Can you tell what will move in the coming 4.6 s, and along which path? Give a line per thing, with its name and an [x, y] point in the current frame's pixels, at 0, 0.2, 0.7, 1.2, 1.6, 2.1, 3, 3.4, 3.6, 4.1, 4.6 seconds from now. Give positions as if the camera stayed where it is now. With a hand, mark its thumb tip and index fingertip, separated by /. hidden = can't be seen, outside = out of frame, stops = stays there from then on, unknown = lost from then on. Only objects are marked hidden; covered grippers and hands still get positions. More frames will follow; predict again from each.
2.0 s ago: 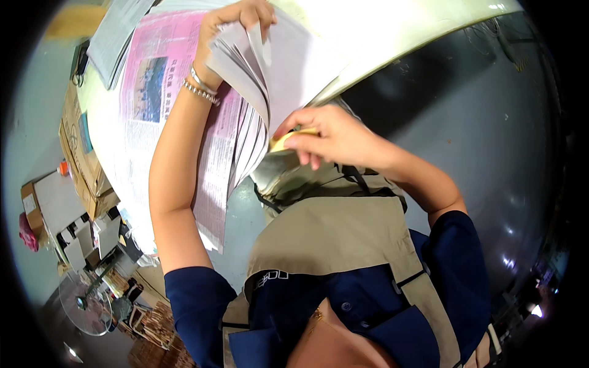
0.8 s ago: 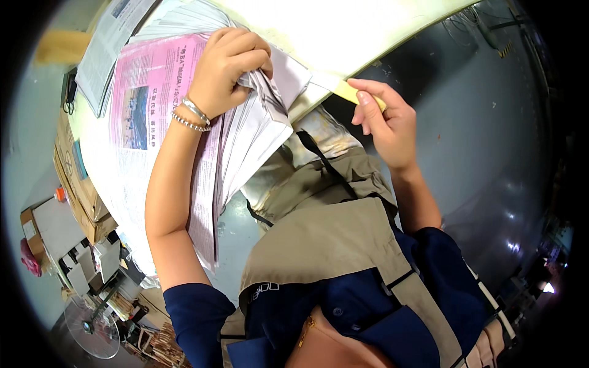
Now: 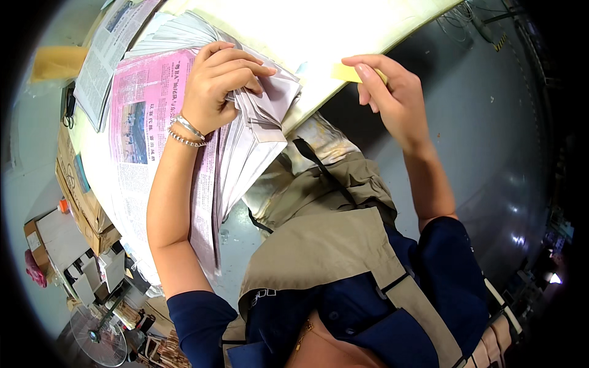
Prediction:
yellow-handled knife: [342, 72] [334, 65] [318, 68] [305, 100] [237, 197] [211, 241] [340, 96] [322, 104] [322, 104] [325, 101] [325, 99]
bundle of newspaper sheets with pink top page: [221, 143] [221, 141] [220, 139] [217, 141] [192, 160] [177, 171] [217, 141] stops
left hand: [231, 85]/[249, 90] [230, 88]/[249, 90] [237, 88]/[257, 87] [245, 89]/[250, 86] [176, 57]/[196, 61] [149, 50]/[174, 47] [240, 88]/[244, 91] [229, 92]/[246, 93] [237, 96]/[246, 94] [251, 99]/[244, 93] [235, 92]/[246, 93]
right hand: [361, 70]/[345, 64] [346, 51]/[332, 56] [313, 56]/[310, 65] [304, 88]/[301, 95] [241, 196]/[237, 195] [206, 248]/[214, 246] [353, 97]/[343, 90] [336, 110]/[327, 98] [336, 110]/[327, 98] [338, 106]/[329, 96] [340, 104]/[330, 94]

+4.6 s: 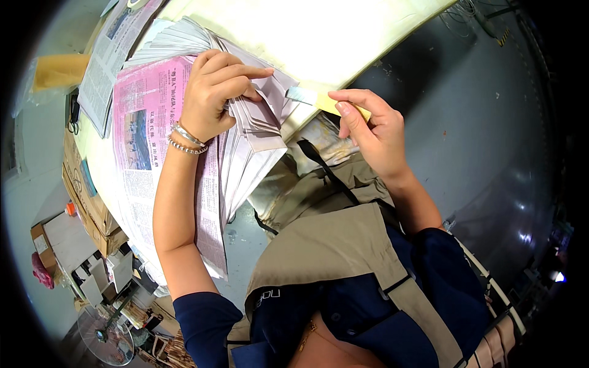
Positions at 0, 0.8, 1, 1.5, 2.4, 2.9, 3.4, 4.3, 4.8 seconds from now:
yellow-handled knife: [326, 102] [336, 85] [330, 90] [332, 86] [321, 64] [319, 77] [280, 134] [212, 242] [318, 128]
bundle of newspaper sheets with pink top page: [223, 145] [224, 145] [223, 144] [224, 145] [223, 145] [223, 145] [213, 148] [176, 181] [201, 153]
left hand: [236, 97]/[246, 98] [235, 95]/[245, 93] [235, 94]/[245, 93] [236, 93]/[244, 94] [236, 90]/[251, 90] [234, 95]/[251, 88] [241, 92]/[228, 88] [142, 79]/[152, 81] [226, 73]/[226, 76]
right hand: [340, 106]/[331, 96] [349, 77]/[340, 78] [345, 83]/[333, 82] [346, 80]/[336, 78] [317, 48]/[313, 57] [321, 64]/[316, 71] [286, 126]/[282, 129] [209, 250]/[213, 250] [335, 127]/[322, 120]

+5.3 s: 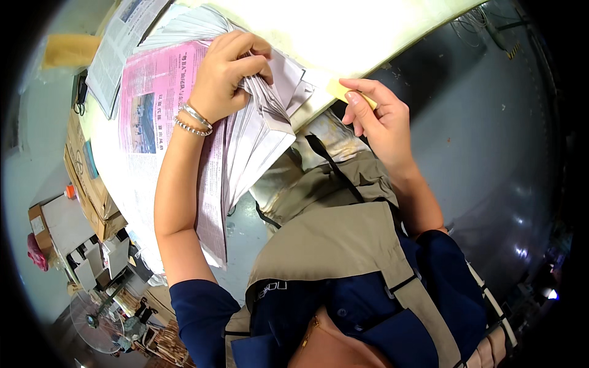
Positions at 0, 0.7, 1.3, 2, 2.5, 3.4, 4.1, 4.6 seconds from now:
yellow-handled knife: [339, 90] [332, 89] [332, 89] [332, 90] [345, 69] [339, 68] [338, 63] [337, 56]
left hand: [255, 84]/[253, 79] [253, 87]/[255, 81] [241, 83]/[257, 81] [262, 90]/[255, 82] [240, 83]/[256, 83] [262, 92]/[256, 83] [254, 86]/[257, 83] [247, 77]/[265, 82]
right hand: [350, 96]/[340, 84] [346, 97]/[337, 84] [346, 97]/[335, 84] [345, 96]/[336, 85] [364, 71]/[351, 63] [355, 65]/[343, 59] [350, 57]/[346, 54] [341, 41]/[334, 43]

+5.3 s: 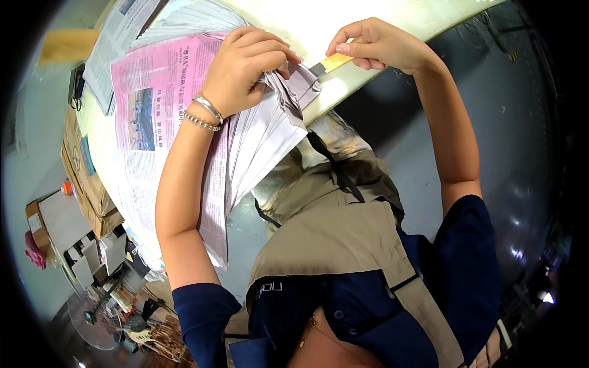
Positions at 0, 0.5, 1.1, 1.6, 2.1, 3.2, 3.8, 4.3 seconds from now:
yellow-handled knife: [334, 62] [320, 75] [256, 166] [224, 259] [363, 82] [351, 67] [336, 39] [329, 52]
bundle of newspaper sheets with pink top page: [229, 131] [230, 131] [198, 138] [178, 169] [215, 136] [227, 130] stops
left hand: [251, 76]/[272, 74] [260, 77]/[268, 75] [184, 59]/[193, 62] [152, 74]/[169, 73] [263, 82]/[247, 76] [243, 78]/[258, 78] [250, 74]/[267, 72] [248, 76]/[269, 71]
right hand: [337, 51]/[329, 57] [326, 65]/[316, 73] [261, 161]/[257, 163] [222, 258]/[227, 258] [377, 84]/[366, 77] [369, 70]/[358, 63] [333, 26]/[331, 35] [326, 39]/[324, 49]

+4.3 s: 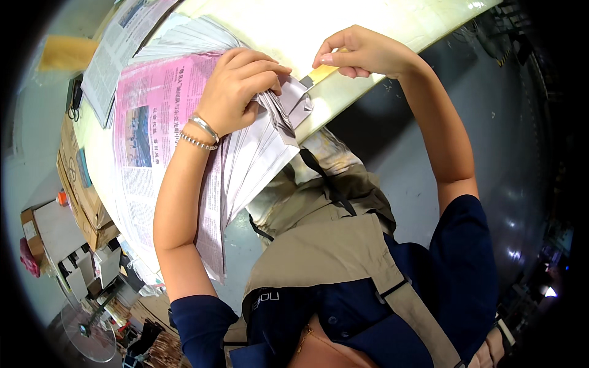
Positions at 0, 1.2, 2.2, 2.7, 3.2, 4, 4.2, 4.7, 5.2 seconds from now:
yellow-handled knife: [321, 72] [309, 95] [304, 102] [273, 129] [230, 197] [362, 100] [330, 99] [339, 106] [334, 110]
bundle of newspaper sheets with pink top page: [226, 147] [226, 147] [225, 153] [219, 138] [176, 145] [220, 147] [225, 147] stops
left hand: [245, 95]/[265, 91] [257, 91]/[256, 91] [250, 79]/[236, 83] [227, 82]/[216, 87] [167, 59]/[171, 65] [254, 98]/[243, 93] [245, 91]/[246, 96] [254, 104]/[248, 100] [269, 109]/[253, 101]
right hand: [319, 60]/[317, 69] [310, 85]/[304, 92] [305, 89]/[300, 97] [274, 121]/[267, 122] [225, 209]/[221, 208] [374, 103]/[366, 94] [341, 106]/[332, 95] [351, 105]/[341, 100] [348, 111]/[337, 104]

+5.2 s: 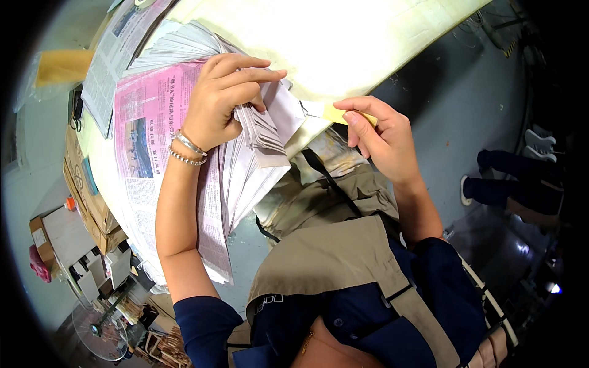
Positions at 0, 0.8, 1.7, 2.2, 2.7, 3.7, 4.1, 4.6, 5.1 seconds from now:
yellow-handled knife: [334, 114] [340, 107] [329, 79] [331, 70] [320, 83] [337, 97] [332, 103] [307, 132] [222, 227]
bundle of newspaper sheets with pink top page: [224, 156] [223, 155] [222, 157] [223, 157] [224, 157] [225, 157] [225, 157] [222, 160] [175, 199]
left hand: [266, 116]/[249, 108] [243, 97]/[256, 105] [239, 105]/[256, 105] [242, 104]/[257, 104] [239, 107]/[264, 100] [241, 105]/[262, 101] [250, 99]/[262, 101] [255, 100]/[253, 101] [159, 96]/[166, 104]
right hand: [348, 115]/[337, 108] [354, 107]/[347, 99] [332, 68]/[325, 73] [327, 57]/[327, 63] [315, 72]/[313, 79] [346, 87]/[337, 90] [339, 92]/[329, 97] [313, 122]/[303, 127] [225, 227]/[224, 226]

